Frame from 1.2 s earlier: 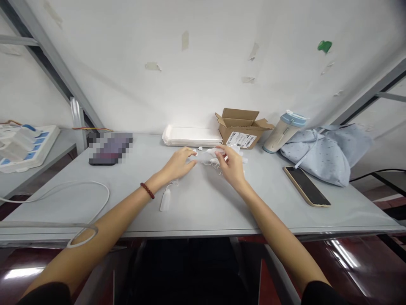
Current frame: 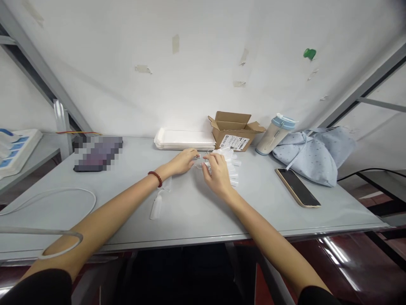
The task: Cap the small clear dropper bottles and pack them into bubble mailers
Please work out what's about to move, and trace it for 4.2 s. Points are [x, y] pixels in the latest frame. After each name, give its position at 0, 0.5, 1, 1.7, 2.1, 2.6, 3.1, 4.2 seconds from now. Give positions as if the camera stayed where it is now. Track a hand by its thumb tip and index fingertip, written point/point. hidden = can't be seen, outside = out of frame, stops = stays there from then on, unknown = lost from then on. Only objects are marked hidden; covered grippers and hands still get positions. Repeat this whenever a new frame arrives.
small clear dropper bottle: [168, 185] [168, 185] [168, 185] [168, 185] [168, 185] [169, 184] [178, 188] [189, 171]
white needle-tip bottle cap: hidden [198, 153] hidden hidden [176, 150] [172, 150] [173, 151] [184, 164]
left hand: [194, 161]/[201, 158] [194, 156]/[201, 154] [196, 157]/[199, 159] [199, 155]/[200, 157] [176, 151]/[176, 152] [173, 152]/[173, 152] [174, 152]/[173, 152] [187, 164]/[187, 169]
right hand: [204, 163]/[201, 158] [199, 168]/[196, 166] [187, 182]/[184, 182] [186, 183]/[183, 183] [178, 188]/[174, 176] [174, 184]/[171, 181] [181, 181]/[179, 185] [195, 175]/[187, 173]

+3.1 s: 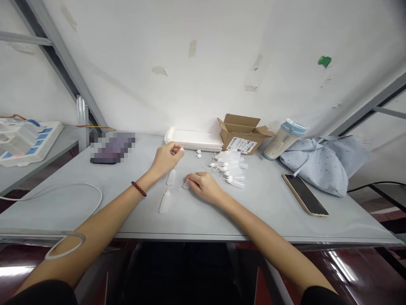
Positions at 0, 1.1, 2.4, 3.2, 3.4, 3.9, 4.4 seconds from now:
small clear dropper bottle: [187, 185] [199, 169] [202, 171] stops
white needle-tip bottle cap: [182, 149] [193, 162] [197, 166] stops
left hand: [184, 151]/[183, 150] [196, 163]/[195, 168] [201, 168]/[199, 173] [201, 169]/[201, 171] [201, 170]/[202, 168] [202, 166]/[197, 173] [202, 166]/[198, 172]
right hand: [188, 179]/[186, 183] [202, 174]/[195, 172] [207, 169]/[205, 166] stops

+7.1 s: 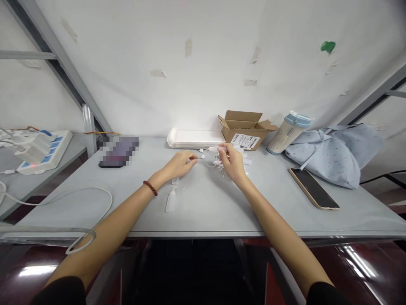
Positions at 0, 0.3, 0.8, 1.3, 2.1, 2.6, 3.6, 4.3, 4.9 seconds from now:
small clear dropper bottle: [215, 150] [226, 148] [227, 151] hidden hidden hidden hidden hidden hidden
small clear dropper bottle: [175, 180] [175, 180] [175, 180] [174, 179] [199, 169] [199, 164] [204, 164] [206, 164] [208, 164]
white needle-tip bottle cap: [209, 150] [220, 147] hidden hidden hidden hidden hidden hidden hidden
white needle-tip bottle cap: [202, 157] [202, 157] [200, 158] [184, 148] [188, 150] [194, 156] [196, 161] [199, 162] [202, 162]
left hand: [197, 159]/[197, 162] [199, 161]/[205, 158] [197, 160]/[202, 160] [187, 149]/[186, 147] [190, 150]/[190, 157] [200, 158]/[202, 160] [202, 164]/[202, 165] [205, 165]/[203, 166] [206, 163]/[203, 167]
right hand: [218, 148]/[217, 149] [232, 147]/[227, 143] [231, 148]/[226, 144] [176, 188]/[170, 178] [201, 170]/[195, 170] [206, 170]/[206, 172] [210, 162]/[213, 161] stops

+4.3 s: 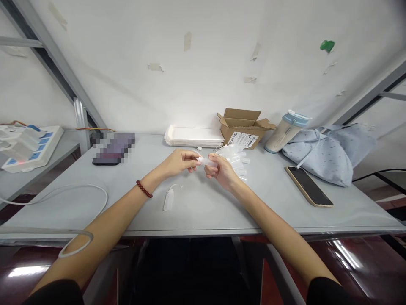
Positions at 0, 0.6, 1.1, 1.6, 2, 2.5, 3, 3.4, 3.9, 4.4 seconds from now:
left hand: [204, 163]/[203, 163] [205, 161]/[202, 165] [204, 156]/[197, 166] [202, 156]/[197, 160] [203, 154]/[199, 164] [203, 151]/[198, 164] [204, 159]/[202, 165] [204, 159]/[202, 165] [203, 150]/[197, 167] [207, 157]/[196, 170]
right hand: [209, 159]/[212, 160] [210, 157]/[214, 160] [209, 157]/[213, 160] [208, 153]/[210, 159] [210, 153]/[209, 157] [206, 158]/[203, 156] [210, 153]/[213, 162] [210, 151]/[217, 165] [207, 155]/[204, 160] [208, 153]/[210, 165]

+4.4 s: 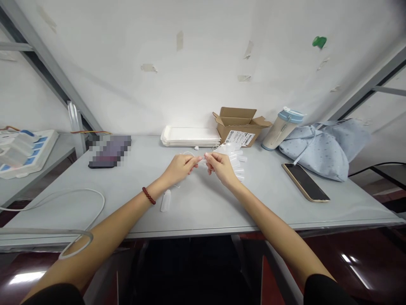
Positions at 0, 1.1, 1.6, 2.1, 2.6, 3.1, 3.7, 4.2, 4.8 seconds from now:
small clear dropper bottle: [204, 158] [221, 148] hidden hidden hidden hidden hidden hidden hidden
small clear dropper bottle: [166, 201] [166, 201] [166, 201] [166, 201] [167, 199] [186, 169] [202, 159] [203, 160] [202, 163]
white needle-tip bottle cap: [196, 148] [196, 148] [191, 150] [178, 153] [182, 155] [185, 152] [196, 157] stops
left hand: [203, 157]/[192, 170] [195, 151]/[197, 147] [191, 152]/[191, 153] [181, 156]/[182, 158] [182, 151]/[182, 152] [188, 147]/[183, 148] [198, 162]/[192, 153] [198, 163]/[197, 159] [201, 160]/[199, 165]
right hand: [204, 152]/[207, 164] [220, 147]/[215, 145] [199, 164]/[195, 164] [182, 192]/[177, 189] [166, 222]/[163, 204] [187, 184]/[182, 182] [205, 164]/[209, 162] [209, 162]/[213, 160] [208, 164]/[212, 162]

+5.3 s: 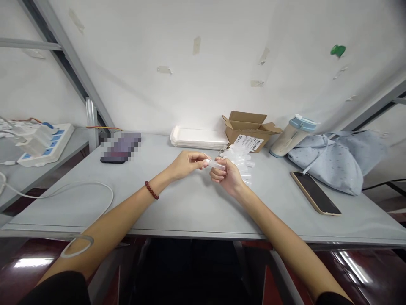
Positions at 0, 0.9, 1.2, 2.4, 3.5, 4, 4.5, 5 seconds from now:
small clear dropper bottle: [215, 164] [215, 164] [215, 165] [210, 162] [212, 163] [210, 161] [213, 166] [206, 163]
left hand: [211, 163]/[211, 163] [210, 166]/[211, 164] [213, 160]/[210, 165] [210, 164]/[208, 164] [213, 162]/[204, 170] [213, 156]/[203, 170] [213, 167]/[203, 175] [206, 157]/[199, 168]
right hand: [217, 163]/[222, 165] [217, 163]/[220, 165] [216, 164]/[218, 165] [212, 158]/[216, 165] [214, 155]/[216, 163] [213, 158]/[211, 162] [212, 156]/[222, 169] [207, 164]/[204, 162]

